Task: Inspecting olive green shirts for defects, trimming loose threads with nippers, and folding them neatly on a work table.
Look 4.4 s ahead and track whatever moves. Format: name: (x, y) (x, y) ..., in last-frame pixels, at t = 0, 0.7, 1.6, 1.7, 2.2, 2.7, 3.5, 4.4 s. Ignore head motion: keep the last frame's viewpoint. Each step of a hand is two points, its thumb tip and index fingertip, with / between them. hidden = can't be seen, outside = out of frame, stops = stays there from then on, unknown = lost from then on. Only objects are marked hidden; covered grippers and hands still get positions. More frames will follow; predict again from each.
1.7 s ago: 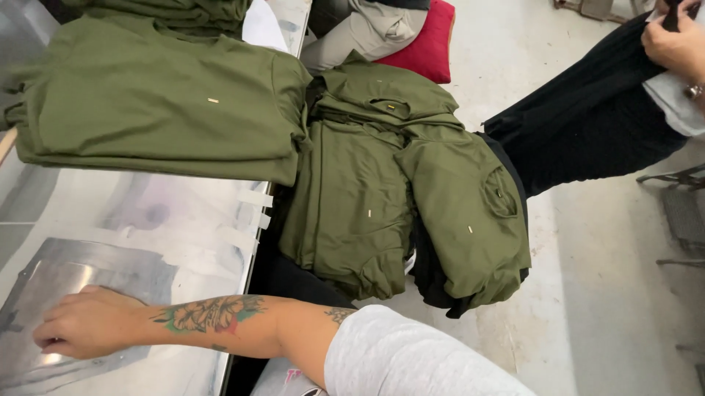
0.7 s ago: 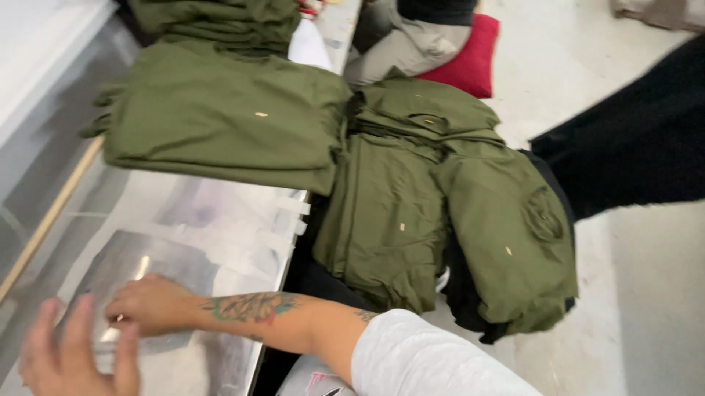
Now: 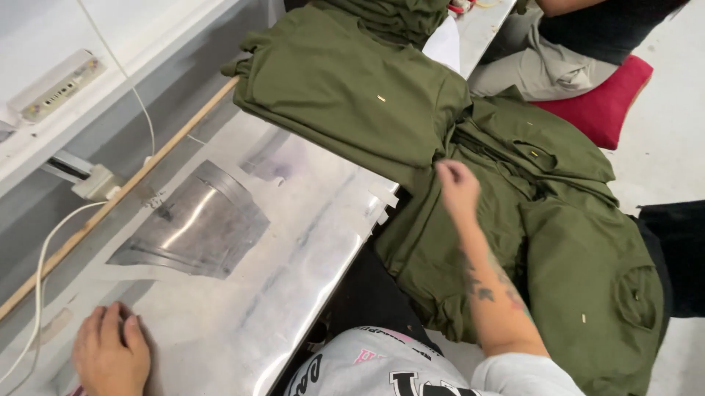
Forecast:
olive green T-shirt: (446, 247) (446, 247) (469, 227) (468, 228) outside (282, 295) (197, 244) (190, 252)
pink thread nippers: hidden hidden (91, 371) (86, 375) outside stops
left hand: (128, 315)/(115, 304) (123, 329)/(98, 324) (120, 374)/(108, 390) (114, 378)/(102, 394) (381, 340)/(388, 289) (121, 392)/(98, 362) (137, 342)/(119, 335) (183, 328)/(168, 334)
right hand: (440, 166)/(439, 165) (433, 276)/(458, 251) (440, 269)/(451, 241) (447, 262)/(452, 245) outside (395, 90)/(392, 51) (231, 306)/(207, 265) (216, 293)/(184, 268)

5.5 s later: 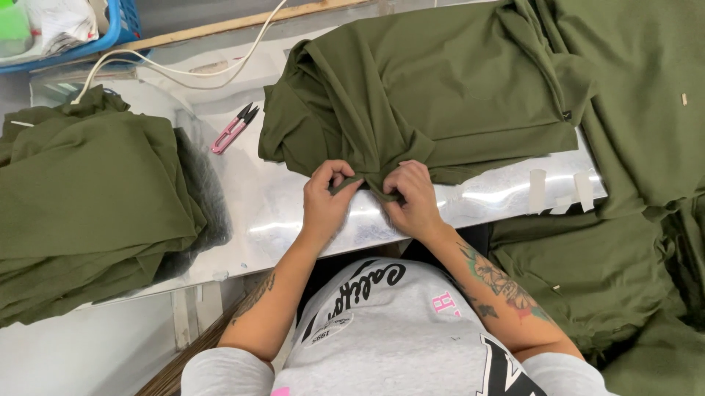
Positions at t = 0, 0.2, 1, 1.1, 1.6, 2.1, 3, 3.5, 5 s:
olive green T-shirt: (419, 99) (425, 98) (420, 99) (418, 100) (419, 99) (424, 100) (419, 109) (394, 132) (433, 187)
left hand: (358, 180)/(350, 176) (306, 158)/(297, 147) (419, 163)/(435, 122) (415, 158)/(433, 126) (411, 151)/(413, 138) (406, 150)/(407, 144) (360, 152)/(364, 151) (313, 263)/(324, 262) (269, 125)/(264, 105)
right hand: (382, 189)/(387, 192) (390, 189)/(397, 185) (430, 172)/(447, 162) (442, 167)/(483, 146) (438, 162)/(441, 162) (436, 172)/(440, 177) (508, 110)/(490, 110) (543, 67)/(514, 65) (625, 245)/(576, 237)

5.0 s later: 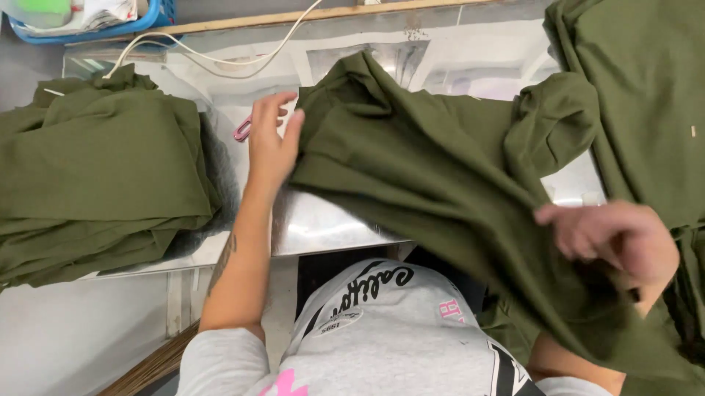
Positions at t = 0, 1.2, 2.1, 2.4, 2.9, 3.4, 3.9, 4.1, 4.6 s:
olive green T-shirt: (452, 187) (474, 76) (399, 135) (407, 126) (412, 123) stops
pink thread nippers: (243, 129) hidden (232, 99) (286, 119) (370, 152) (375, 174) (359, 200) (361, 202) (376, 192)
left hand: (297, 115)/(294, 96) (304, 115)/(314, 88) (252, 105)/(257, 107) (413, 174)/(416, 149) (397, 150)/(393, 152) (401, 173)/(398, 170) (381, 196)/(378, 195) (378, 200)/(375, 199) (375, 197)/(381, 165)

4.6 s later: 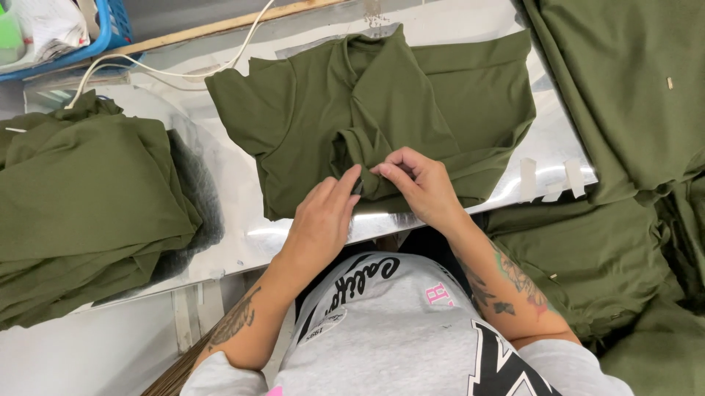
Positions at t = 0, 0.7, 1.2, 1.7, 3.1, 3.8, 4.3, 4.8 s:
pink thread nippers: (356, 188) (368, 198) (366, 197) (330, 195) (372, 197) (346, 191) stops
left hand: (354, 194)/(354, 162) (362, 212)/(373, 183) (362, 209)/(360, 202) (351, 201)/(344, 178) (365, 206)/(369, 193) (369, 199)/(360, 161) (366, 193)/(360, 160) (369, 193)/(372, 185)
right hand: (381, 163)/(381, 170) (381, 166)/(381, 171) (375, 174)/(377, 179) (392, 170)/(392, 187) (388, 184)/(389, 189) (384, 203)/(387, 197) (389, 194)/(390, 196) (382, 201)/(387, 188)

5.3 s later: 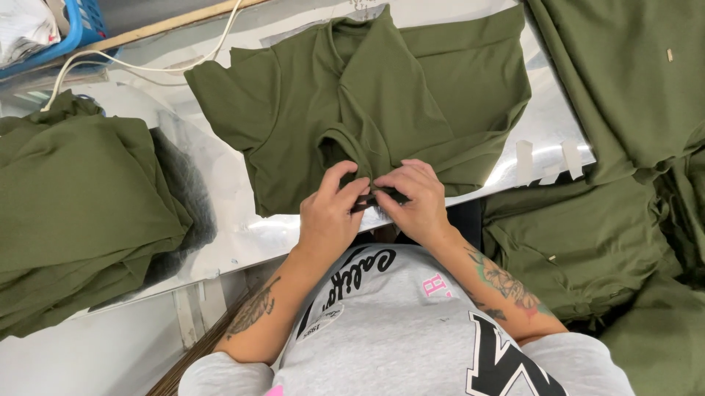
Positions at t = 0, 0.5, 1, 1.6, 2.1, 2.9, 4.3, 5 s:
olive green T-shirt: (369, 108) (369, 106) (369, 107) (371, 108) (368, 106) (369, 107) (380, 112) (384, 110)
pink thread nippers: (359, 202) (353, 193) (345, 195) (372, 206) (305, 171) (316, 162) (266, 139) (324, 164)
left hand: (361, 188)/(365, 183) (360, 184)/(362, 181) (359, 185)/(361, 182) (367, 183)/(368, 182) (326, 174)/(306, 137) (338, 153)/(344, 157) (287, 125)/(295, 118) (339, 168)/(337, 153)
right hand: (376, 189)/(377, 184) (378, 185)/(376, 183) (374, 185)/(376, 182) (373, 183)/(376, 182) (362, 218)/(372, 173) (390, 149)/(384, 151) (387, 156)/(396, 155) (364, 166)/(370, 162)

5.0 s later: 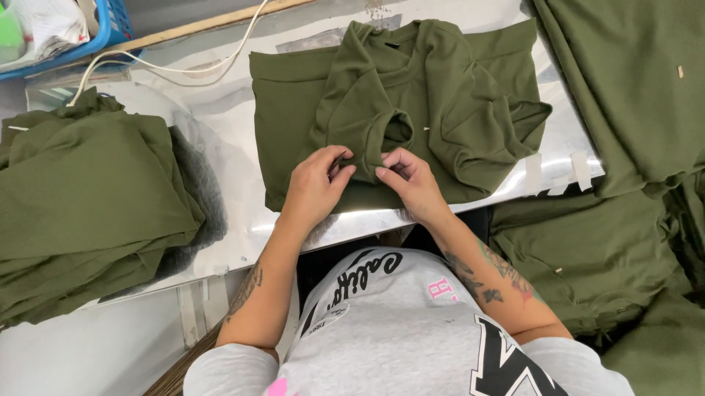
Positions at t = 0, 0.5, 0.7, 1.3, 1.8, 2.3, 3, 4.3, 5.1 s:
pink thread nippers: (336, 166) (311, 164) (309, 165) (306, 160) (323, 172) (320, 170) (351, 170) (349, 174) (218, 143)
left hand: (350, 170)/(349, 156) (318, 166)/(317, 134) (325, 166)/(320, 141) (331, 154)/(337, 158) (340, 159)/(344, 179) (343, 165)/(337, 153) (347, 178)/(349, 160) (342, 180)/(345, 163) (252, 139)/(249, 138)
right hand: (375, 169)/(381, 166) (395, 165)/(402, 166) (389, 167)/(398, 166) (364, 182)/(363, 181) (356, 170)/(360, 159) (361, 165)/(359, 156) (367, 169)/(361, 158) (363, 169)/(356, 159) (382, 144)/(381, 142)

